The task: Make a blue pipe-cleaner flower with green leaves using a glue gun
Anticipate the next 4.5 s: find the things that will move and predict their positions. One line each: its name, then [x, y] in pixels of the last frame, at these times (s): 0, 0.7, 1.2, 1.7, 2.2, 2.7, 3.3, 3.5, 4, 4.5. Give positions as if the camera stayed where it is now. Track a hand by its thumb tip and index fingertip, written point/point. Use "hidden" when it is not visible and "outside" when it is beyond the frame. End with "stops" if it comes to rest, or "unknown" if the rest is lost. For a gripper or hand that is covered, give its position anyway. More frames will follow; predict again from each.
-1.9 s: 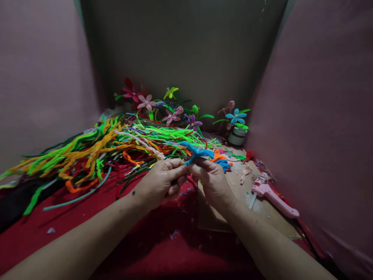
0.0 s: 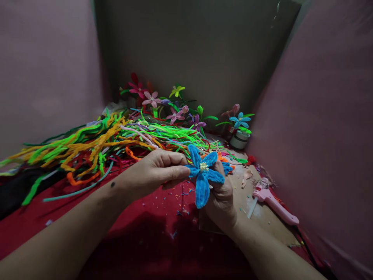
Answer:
blue pipe-cleaner flower: [203, 170] [205, 161] [207, 158] [207, 160] [210, 156] [212, 153] [216, 151] [215, 151] [214, 148] [212, 151]
left hand: [193, 171]/[178, 185] [205, 188]/[199, 193] [205, 188]/[206, 193] [186, 148]/[183, 134] [213, 187]/[208, 198] [213, 178]/[209, 185] [201, 171]/[202, 169] [195, 171]/[201, 174] [208, 162]/[203, 169] [202, 166]/[200, 176]
right hand: [199, 178]/[194, 175] [207, 169]/[201, 174] [206, 168]/[200, 172] [205, 171]/[200, 175] [209, 168]/[202, 171] [210, 162]/[204, 163] [212, 156]/[205, 160] [209, 156]/[203, 161] [209, 158]/[204, 156] [206, 159]/[202, 161]

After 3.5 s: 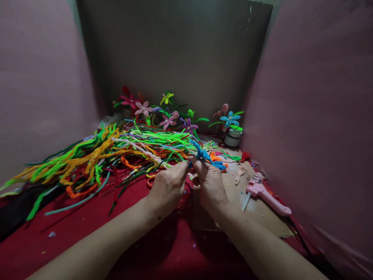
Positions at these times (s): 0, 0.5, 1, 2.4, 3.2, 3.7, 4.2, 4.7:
blue pipe-cleaner flower: [200, 153] [198, 150] [197, 153] [197, 153] [196, 152] [193, 153] stops
left hand: [184, 173]/[190, 176] [192, 164]/[190, 171] [189, 169]/[188, 178] [189, 176]/[191, 176] [191, 172]/[190, 178] [188, 168]/[188, 177] [188, 171]/[188, 184] [187, 170]/[184, 182]
right hand: [193, 158]/[189, 163] [193, 160]/[190, 159] [192, 161]/[189, 163] [190, 162]/[183, 165] [191, 163]/[185, 164] [187, 166]/[184, 173] [188, 168]/[185, 167] [187, 166]/[180, 165]

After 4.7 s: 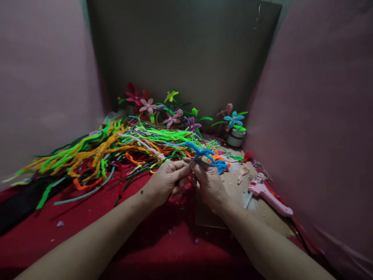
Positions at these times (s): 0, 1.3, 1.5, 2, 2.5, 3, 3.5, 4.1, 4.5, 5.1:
blue pipe-cleaner flower: [198, 153] [196, 153] [198, 152] [186, 169] [186, 164] [185, 164] [183, 164] [184, 162] [192, 155] [195, 151]
left hand: [192, 166]/[188, 179] [191, 169]/[189, 182] [190, 171]/[191, 176] [181, 150]/[167, 167] [172, 140]/[171, 156] [197, 196]/[197, 136] [196, 197]/[198, 148] [200, 189]/[194, 147] [167, 146]/[169, 132] [174, 152]/[176, 167]
right hand: [192, 163]/[184, 162] [190, 168]/[192, 173] [191, 165]/[189, 169] [188, 175]/[185, 180] [189, 173]/[188, 181] [189, 174]/[184, 183] [187, 176]/[184, 187] [187, 174]/[185, 186] [191, 167]/[194, 183] [191, 166]/[189, 171]

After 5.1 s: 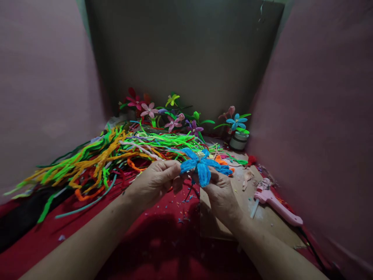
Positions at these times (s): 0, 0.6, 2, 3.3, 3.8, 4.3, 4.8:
blue pipe-cleaner flower: [199, 161] [203, 159] [200, 161] [200, 161] [204, 166] [196, 163] [199, 169]
left hand: [178, 163]/[180, 178] [193, 181]/[193, 183] [190, 179]/[190, 191] [192, 179]/[190, 189] [191, 186]/[196, 182] [189, 182]/[185, 194] [187, 188]/[187, 196]
right hand: [195, 176]/[194, 182] [197, 171]/[191, 170] [190, 175]/[188, 171] [192, 177]/[190, 177] [193, 180]/[194, 178] [189, 185]/[185, 185] [189, 186]/[187, 189]

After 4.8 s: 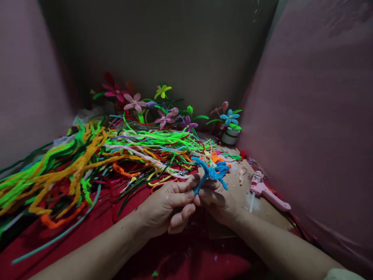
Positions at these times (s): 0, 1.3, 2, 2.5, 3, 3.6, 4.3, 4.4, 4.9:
blue pipe-cleaner flower: [207, 172] [212, 154] [209, 163] [208, 163] [207, 163] [211, 163] stops
left hand: [198, 194]/[199, 202] [206, 177]/[205, 187] [198, 181]/[196, 193] [201, 190]/[200, 193] [197, 188]/[196, 194] [204, 185]/[204, 194] [201, 180]/[198, 189] [199, 180]/[198, 187] [200, 182]/[203, 183]
right hand: [199, 191]/[195, 194] [209, 175]/[207, 181] [201, 179]/[192, 177] [204, 184]/[198, 177] [207, 178]/[205, 178] [204, 181]/[203, 185] [205, 178]/[196, 178] [206, 178]/[197, 180] [205, 180]/[195, 182]

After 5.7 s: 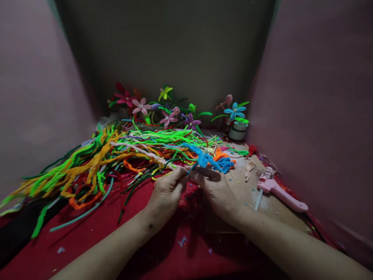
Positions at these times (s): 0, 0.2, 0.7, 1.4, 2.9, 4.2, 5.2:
right hand: [191, 173]/[187, 175] [191, 172]/[187, 180] [195, 172]/[192, 175] [192, 179]/[186, 172] [193, 174]/[184, 168] [193, 175]/[184, 170] [192, 176]/[186, 171]

